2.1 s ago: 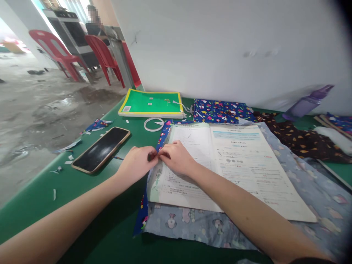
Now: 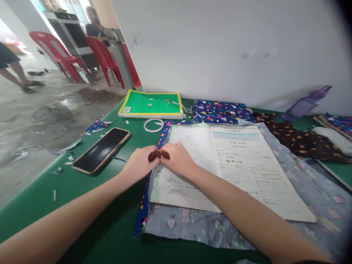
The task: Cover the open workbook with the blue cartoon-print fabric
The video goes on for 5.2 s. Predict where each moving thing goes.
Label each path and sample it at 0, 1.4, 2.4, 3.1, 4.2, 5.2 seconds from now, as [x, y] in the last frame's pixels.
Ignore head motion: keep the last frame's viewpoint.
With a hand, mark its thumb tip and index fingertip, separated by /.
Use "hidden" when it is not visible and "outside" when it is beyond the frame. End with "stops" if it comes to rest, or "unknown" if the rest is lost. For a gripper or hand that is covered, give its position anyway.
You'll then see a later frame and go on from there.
left hand: [157, 158]/[156, 160] [155, 152]/[156, 157] [158, 151]/[155, 156] [159, 151]/[159, 155] [159, 150]/[159, 149] [163, 149]/[157, 152]
right hand: [162, 156]/[164, 159] [162, 156]/[161, 159] [163, 155]/[161, 157] [162, 151]/[160, 153] [161, 154]/[160, 156] [169, 153]/[169, 154]

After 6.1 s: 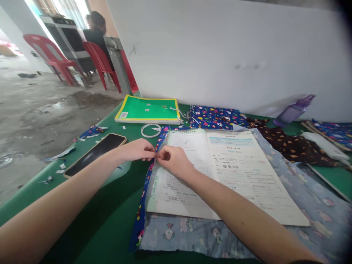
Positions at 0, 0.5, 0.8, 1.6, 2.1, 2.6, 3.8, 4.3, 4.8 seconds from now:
right hand: [161, 160]/[162, 161] [160, 158]/[160, 159] [160, 159]/[160, 161] [160, 161]/[159, 161] [162, 161]/[162, 161] [162, 164]/[161, 163] [159, 160]/[162, 161] [156, 161]/[162, 160] [158, 159]/[153, 151]

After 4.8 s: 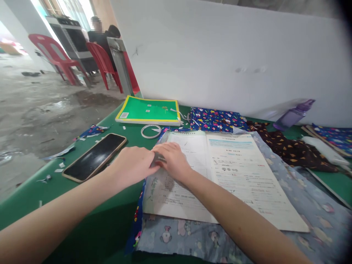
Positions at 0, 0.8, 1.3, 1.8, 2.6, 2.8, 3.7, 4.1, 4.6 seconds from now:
left hand: [158, 163]/[146, 164] [152, 161]/[147, 168] [156, 155]/[148, 159] [156, 157]/[151, 163] [155, 161]/[150, 165] stops
right hand: [158, 160]/[152, 152] [158, 158]/[156, 161] [164, 154]/[161, 153] [159, 160]/[160, 162] stops

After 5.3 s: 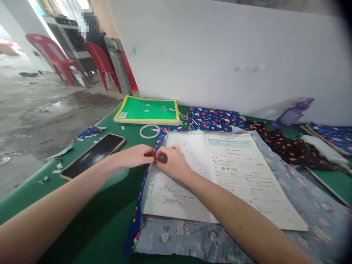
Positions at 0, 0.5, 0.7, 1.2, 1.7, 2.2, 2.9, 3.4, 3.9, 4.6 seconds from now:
right hand: [159, 161]/[158, 160] [158, 161]/[156, 164] [157, 161]/[155, 165] [154, 162]/[155, 163] [154, 161]/[156, 164] [157, 162]/[158, 164] [156, 164]/[155, 165] stops

